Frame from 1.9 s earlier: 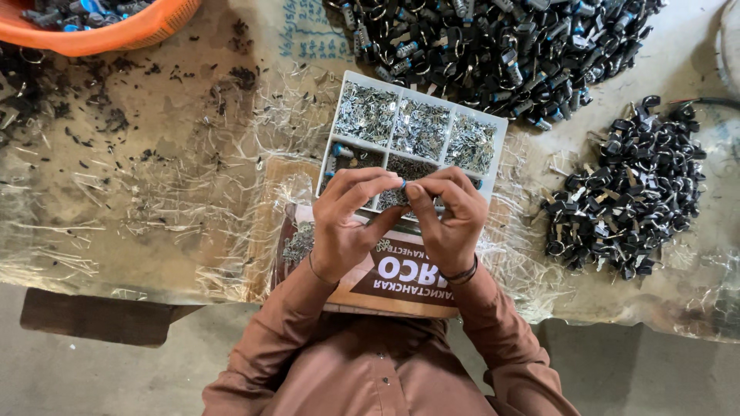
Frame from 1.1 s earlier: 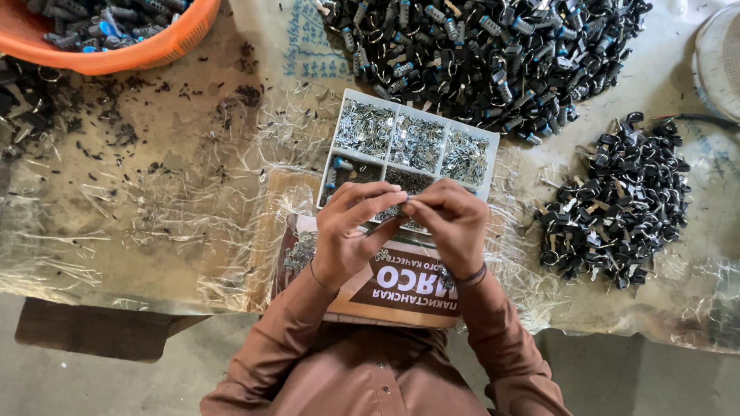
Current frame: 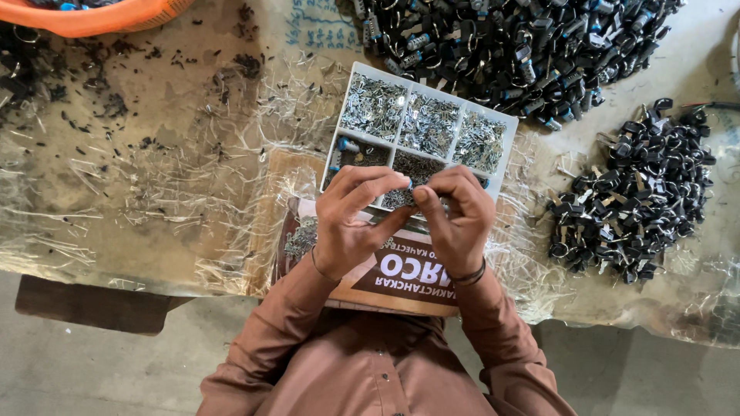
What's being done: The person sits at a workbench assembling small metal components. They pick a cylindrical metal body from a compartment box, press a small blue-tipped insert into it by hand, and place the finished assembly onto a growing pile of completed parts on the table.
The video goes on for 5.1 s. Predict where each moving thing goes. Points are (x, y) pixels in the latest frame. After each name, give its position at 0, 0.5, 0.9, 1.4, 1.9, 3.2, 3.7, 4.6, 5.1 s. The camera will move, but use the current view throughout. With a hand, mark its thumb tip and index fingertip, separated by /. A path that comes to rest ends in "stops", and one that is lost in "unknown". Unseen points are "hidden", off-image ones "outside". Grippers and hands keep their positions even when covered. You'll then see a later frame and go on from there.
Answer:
right hand: (418, 188)/(426, 195) (421, 187)/(425, 199) (418, 200)/(425, 197) (414, 174)/(422, 168) (424, 194)/(424, 190) (428, 173)/(437, 169) (424, 195)/(425, 190) (430, 200)/(431, 189) (430, 199)/(439, 177)

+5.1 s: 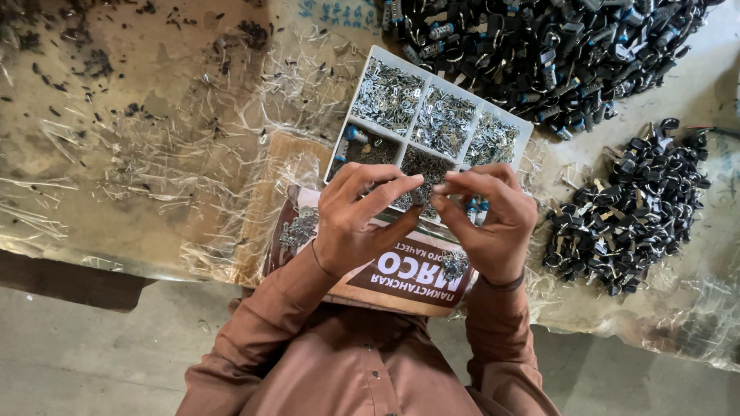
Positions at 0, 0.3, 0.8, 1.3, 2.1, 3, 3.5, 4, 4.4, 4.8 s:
small metal lock cylinder with blue tip: (420, 194) (421, 197) (421, 206) (385, 213) (376, 192) (426, 337) (356, 302) (276, 295) (365, 330) (391, 334)
black-headed keys on a ring: hidden hidden hidden hidden (535, 262) (511, 276) stops
left hand: (415, 207)/(418, 175) (416, 210)/(421, 179) (420, 217)/(421, 191) (390, 226)/(379, 192) (382, 205)/(371, 169) (420, 343)/(429, 324) (358, 310)/(347, 291) (288, 301)/(264, 284) (364, 337)/(366, 316) (381, 346)/(392, 317)
right hand: (436, 198)/(447, 176) (432, 202)/(445, 173) (437, 215)/(442, 179) (623, 170)/(648, 160) (546, 250)/(547, 243) (491, 293)/(491, 304) (365, 306)/(370, 291) (347, 290)/(358, 260) (390, 336)/(387, 325) (403, 338)/(410, 336)

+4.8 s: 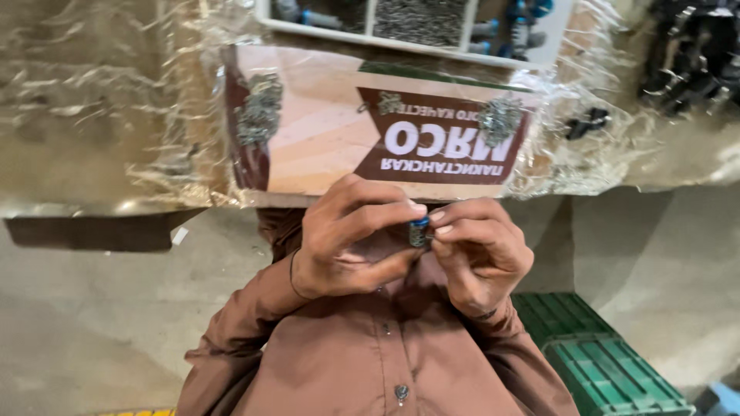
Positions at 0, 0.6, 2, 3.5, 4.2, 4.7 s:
small metal lock cylinder with blue tip: (419, 231) (422, 244) (433, 247) (430, 243) (425, 240) (419, 238)
left hand: (409, 246)/(416, 210) (408, 259)/(424, 227) (420, 259)/(435, 225) (419, 255)/(433, 225) (420, 252)/(430, 218) (413, 249)/(419, 217)
right hand: (438, 232)/(446, 229) (431, 233)/(441, 216) (445, 250)/(454, 248) (452, 239)/(466, 234) (435, 233)/(451, 232) (430, 231)/(430, 203)

